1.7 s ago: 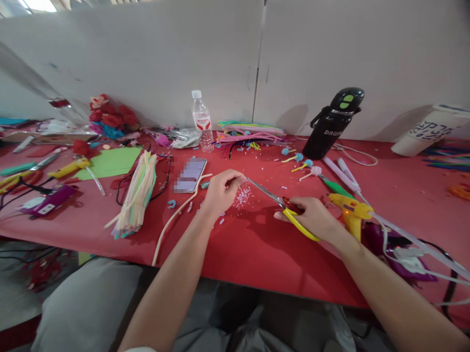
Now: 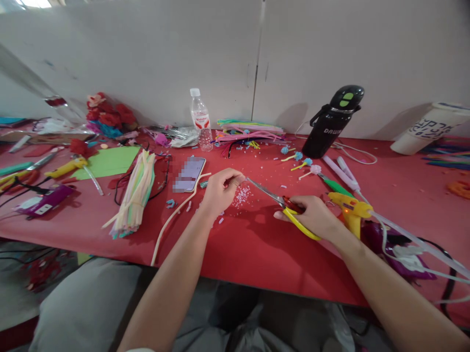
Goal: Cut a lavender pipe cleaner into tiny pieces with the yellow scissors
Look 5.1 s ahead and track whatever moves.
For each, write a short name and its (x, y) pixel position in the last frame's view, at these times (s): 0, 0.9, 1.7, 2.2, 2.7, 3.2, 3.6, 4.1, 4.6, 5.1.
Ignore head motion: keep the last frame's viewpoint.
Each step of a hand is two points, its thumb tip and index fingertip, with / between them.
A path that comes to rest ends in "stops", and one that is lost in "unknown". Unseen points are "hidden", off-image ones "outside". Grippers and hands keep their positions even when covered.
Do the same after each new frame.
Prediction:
yellow-handled scissors: (284, 205) (305, 188) (310, 182) (292, 190) (289, 199) (286, 200) stops
short lavender pipe cleaner piece: (283, 186) (283, 186) (260, 176) (244, 169) (245, 173) stops
left hand: (243, 177)/(243, 183) (226, 195)/(213, 202) (283, 189)/(286, 184) (244, 171)/(241, 171) (242, 170)/(242, 174) (243, 173)/(242, 181) stops
right hand: (277, 217)/(301, 214) (293, 195)/(317, 200) (298, 187)/(306, 193) (283, 201)/(303, 204) (280, 207)/(301, 207) (278, 209)/(295, 208) stops

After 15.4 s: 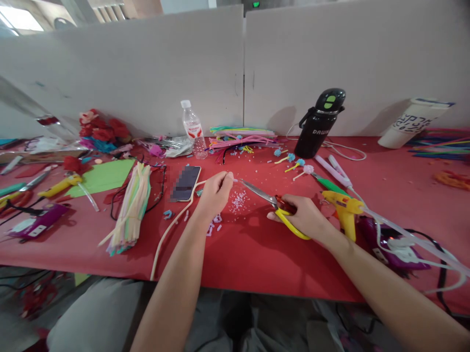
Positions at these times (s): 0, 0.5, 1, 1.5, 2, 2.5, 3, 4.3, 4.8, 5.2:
left hand: (233, 175)/(228, 190) (238, 176)/(235, 191) (239, 177)/(236, 189) stops

